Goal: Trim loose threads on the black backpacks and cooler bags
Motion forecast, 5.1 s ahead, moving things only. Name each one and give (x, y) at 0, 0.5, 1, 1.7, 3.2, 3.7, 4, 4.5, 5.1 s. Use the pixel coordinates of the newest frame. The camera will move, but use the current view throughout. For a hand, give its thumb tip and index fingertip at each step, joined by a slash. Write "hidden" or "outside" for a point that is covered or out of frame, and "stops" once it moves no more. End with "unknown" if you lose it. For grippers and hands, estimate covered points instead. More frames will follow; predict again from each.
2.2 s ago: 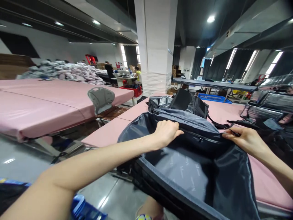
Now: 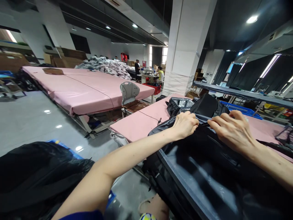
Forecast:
black backpack with gray lining: (211, 171) (208, 171) (211, 175) (223, 188) (219, 178) (219, 179) (217, 179) (217, 177) (214, 176)
small black thread snips: (205, 124) (200, 122) (245, 178) (249, 193) (249, 171) (253, 153) (234, 149) (232, 150) (237, 147)
left hand: (197, 125)/(196, 125) (195, 124)/(196, 127) (209, 140)/(213, 141) (220, 148)/(218, 151) (223, 145)/(216, 147) (219, 142)/(215, 144) (219, 144)/(216, 146) (218, 143)/(215, 146) (215, 142)/(215, 144)
right hand: (215, 122)/(212, 124) (207, 121)/(207, 125) (258, 170)/(239, 163) (254, 177)/(242, 174) (265, 175)/(240, 160) (249, 155)/(246, 147) (242, 150)/(237, 147) (240, 150)/(236, 149) (245, 146)/(240, 144)

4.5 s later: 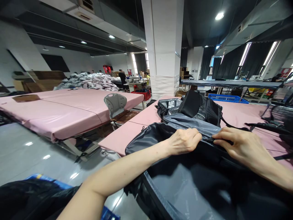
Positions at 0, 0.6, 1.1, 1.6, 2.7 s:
small black thread snips: (211, 140) (213, 136) (211, 141) (211, 138) (204, 138)
left hand: (196, 137)/(195, 140) (193, 136)/(194, 138) (194, 136)/(195, 138) (194, 137)/(195, 139) (187, 129)/(187, 130)
right hand: (217, 139)/(214, 139) (218, 134)/(216, 132) (218, 140)/(215, 138) (216, 137)/(213, 137) (209, 135)/(205, 135)

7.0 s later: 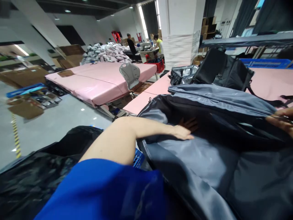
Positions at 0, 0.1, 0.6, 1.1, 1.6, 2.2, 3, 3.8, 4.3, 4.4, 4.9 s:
black backpack with gray lining: (215, 150) (218, 146) (210, 137) (205, 132) (203, 131) (202, 132) (204, 133) (206, 134) (201, 131) (201, 130) (197, 126)
small black thread snips: hidden hidden (257, 115) (245, 96) (238, 93) (229, 97) (242, 98) (235, 99) (237, 97) (222, 92) (193, 86)
left hand: (195, 136)/(199, 127) (195, 145)/(199, 139) (203, 93)/(203, 95) (206, 92)/(200, 96) (213, 92)/(209, 98) (213, 93)/(209, 98) (220, 110)/(214, 97) (223, 103)/(222, 103) (185, 88)/(185, 90) (185, 87)/(185, 90) (187, 87)/(184, 91)

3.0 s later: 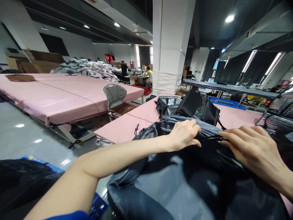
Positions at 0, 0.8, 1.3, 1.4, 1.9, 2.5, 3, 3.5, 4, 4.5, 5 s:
black backpack with gray lining: (190, 171) (192, 173) (187, 169) (187, 168) (183, 163) (182, 162) (176, 164) (180, 170) stops
small black thread snips: (216, 138) (212, 139) (213, 137) (202, 132) (179, 122) (181, 122) (195, 156) (196, 146) (196, 136) stops
left hand: (201, 146)/(196, 133) (203, 140)/(202, 139) (172, 123)/(172, 124) (172, 121)/(171, 124) (174, 122)/(171, 124) (173, 121)/(172, 124) (174, 124)/(173, 126) (177, 129)/(177, 132) stops
right hand: (223, 138)/(220, 134) (229, 139)/(221, 140) (218, 138)/(215, 134) (208, 134)/(206, 129) (183, 121)/(184, 121) (183, 122)/(184, 121) (202, 144)/(194, 138) unknown

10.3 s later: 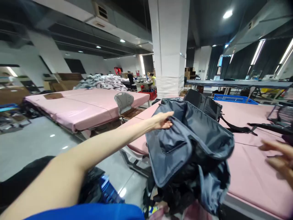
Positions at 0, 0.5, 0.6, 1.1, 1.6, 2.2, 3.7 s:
black backpack with gray lining: hidden (190, 146) (194, 146) (195, 148) (195, 148) (194, 148) (193, 148)
small black thread snips: hidden (245, 140) (254, 130) (218, 151) (225, 133) (202, 131) (212, 136)

